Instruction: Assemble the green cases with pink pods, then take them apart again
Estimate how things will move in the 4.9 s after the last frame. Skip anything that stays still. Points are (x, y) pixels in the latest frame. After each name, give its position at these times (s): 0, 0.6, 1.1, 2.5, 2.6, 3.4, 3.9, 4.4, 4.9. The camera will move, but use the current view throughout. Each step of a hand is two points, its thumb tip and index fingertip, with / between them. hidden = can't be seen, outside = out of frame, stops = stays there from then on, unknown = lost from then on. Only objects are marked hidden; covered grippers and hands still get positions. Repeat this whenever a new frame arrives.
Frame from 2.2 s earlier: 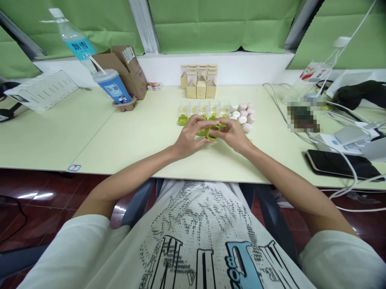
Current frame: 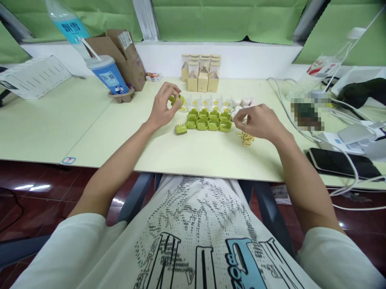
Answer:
green plastic case lid: (177, 100) (197, 106) (206, 123) (211, 122) (211, 123) (216, 120) (217, 120) (183, 102) (182, 114)
left hand: (185, 101)/(180, 102) (199, 117)/(202, 97) (214, 132)/(212, 117) (215, 132)/(213, 116) (215, 131)/(214, 115) (211, 127)/(209, 125) (208, 124)/(208, 125) (179, 100)/(179, 99) (183, 106)/(179, 107)
right hand: (235, 124)/(234, 123) (229, 116)/(228, 115) (210, 127)/(209, 131) (209, 128)/(213, 117) (210, 125)/(213, 117) (217, 122)/(214, 115) (218, 116)/(214, 116) (222, 112)/(220, 110) (219, 114)/(220, 113)

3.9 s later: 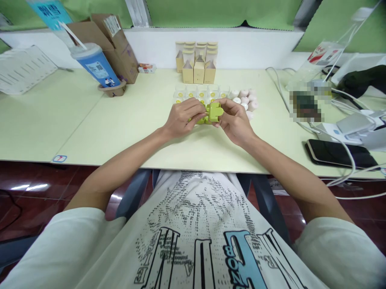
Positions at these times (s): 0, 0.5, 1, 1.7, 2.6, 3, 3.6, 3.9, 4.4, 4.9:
green plastic case lid: (177, 123) (177, 123) (177, 123) (176, 115) stops
green plastic case lid: (214, 112) (179, 94) (178, 107) stops
green plastic case lid: (189, 107) (189, 107) (189, 107) (189, 107) (189, 107) (189, 107) (189, 107) (189, 107) (191, 106) (190, 96)
green plastic case lid: (188, 117) (188, 117) (188, 117) (188, 117) (188, 117) (188, 117) (188, 117) (188, 117) (187, 117) (185, 108)
left hand: (205, 116)/(205, 117) (174, 91)/(173, 91) (179, 98)/(174, 100) (184, 112)/(177, 112) (172, 85)/(176, 84) (183, 86)/(181, 81) (193, 84)/(191, 83) (188, 93)/(187, 94) (188, 115)/(192, 111) (189, 102)/(190, 100)
right hand: (215, 107)/(210, 107) (219, 103)/(217, 101) (216, 106)/(217, 104) (218, 109)/(220, 108) (254, 83)/(253, 87) (246, 99)/(238, 100) (242, 122)/(235, 121) (241, 116)/(235, 114) (246, 118)/(242, 115) (249, 116)/(249, 111)

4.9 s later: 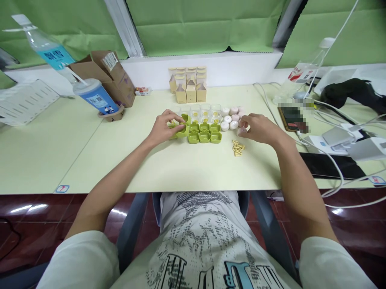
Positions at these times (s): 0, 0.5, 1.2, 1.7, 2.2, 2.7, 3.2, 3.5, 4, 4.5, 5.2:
green plastic case lid: (183, 120) (197, 151) (197, 136) (198, 143) (199, 146) (199, 143) (199, 143) (204, 139) (205, 146) (182, 122) (180, 130)
green plastic case lid: (180, 132) (190, 164) (187, 168) stops
left hand: (183, 126)/(184, 124) (197, 163)/(196, 157) (198, 146)/(190, 139) (205, 152)/(204, 137) (205, 154)/(209, 137) (204, 148)/(205, 133) (203, 147)/(206, 132) (202, 144)/(205, 129) (199, 143)/(202, 142) (177, 123)/(176, 125) (186, 131)/(187, 125)
right hand: (241, 133)/(240, 128) (235, 140)/(230, 141) (208, 138)/(210, 139) (201, 145)/(199, 151) (203, 144)/(201, 150) (200, 145)/(199, 138) (200, 142)/(199, 137) (203, 140)/(205, 134) (203, 144)/(204, 138) (198, 148)/(197, 147) (200, 149)/(198, 153)

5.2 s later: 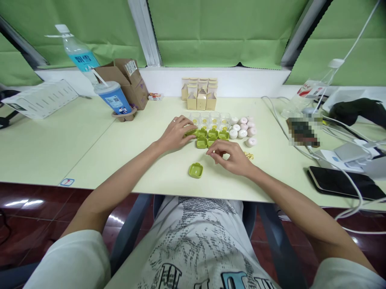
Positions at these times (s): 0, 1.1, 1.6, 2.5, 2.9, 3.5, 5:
green plastic case lid: (195, 170) (195, 170) (195, 170) (204, 157) (206, 148) (208, 147) (206, 153)
left hand: (195, 135)/(197, 129) (190, 129)/(195, 130) (184, 144)/(186, 122) (203, 165)/(209, 154) (207, 155)/(214, 141) (209, 154)/(214, 141) (212, 161)/(216, 146)
right hand: (210, 153)/(207, 157) (214, 151)/(209, 154) (240, 156)/(238, 157) (240, 141)/(234, 145) (224, 148)/(225, 144) (215, 151)/(210, 153) (214, 155)/(204, 156)

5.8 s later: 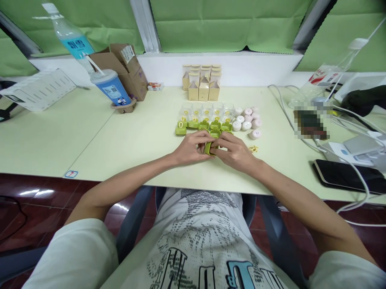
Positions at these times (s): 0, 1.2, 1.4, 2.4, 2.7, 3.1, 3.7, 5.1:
green plastic case lid: (209, 149) (216, 146) (210, 141) (191, 131) (192, 130) hidden hidden hidden
green plastic case lid: hidden hidden hidden (203, 136) (203, 136) (204, 135) (200, 138) (208, 143)
left hand: (217, 158)/(219, 143) (214, 139)/(208, 142) (208, 132)/(203, 135) (195, 128)/(195, 122) (199, 138)/(198, 125) (209, 146)/(206, 141) (204, 144)/(205, 139) (208, 150)/(215, 134)
right hand: (213, 148)/(210, 155) (211, 150)/(216, 140) (213, 148)/(214, 137) (219, 138)/(220, 137) (237, 127)/(233, 128) (247, 150)/(246, 152) (236, 141)/(233, 141) (217, 141)/(214, 141)

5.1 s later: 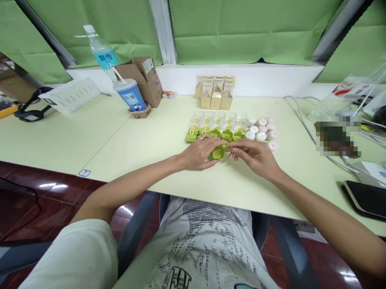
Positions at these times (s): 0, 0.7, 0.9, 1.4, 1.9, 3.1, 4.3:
green plastic case lid: (219, 153) (218, 153) (219, 155) (219, 157) (220, 151) (233, 155) (242, 135)
left hand: (219, 160)/(228, 144) (221, 159)/(228, 141) (222, 163)/(230, 143) (224, 163)/(231, 145) (226, 159)/(230, 142) (224, 155)/(228, 152) (215, 146)/(220, 150)
right hand: (230, 151)/(226, 150) (228, 153)/(230, 154) (226, 155)/(223, 159) (221, 158)/(219, 159) (223, 153)/(218, 156) (226, 160)/(232, 150) (246, 133)/(243, 124)

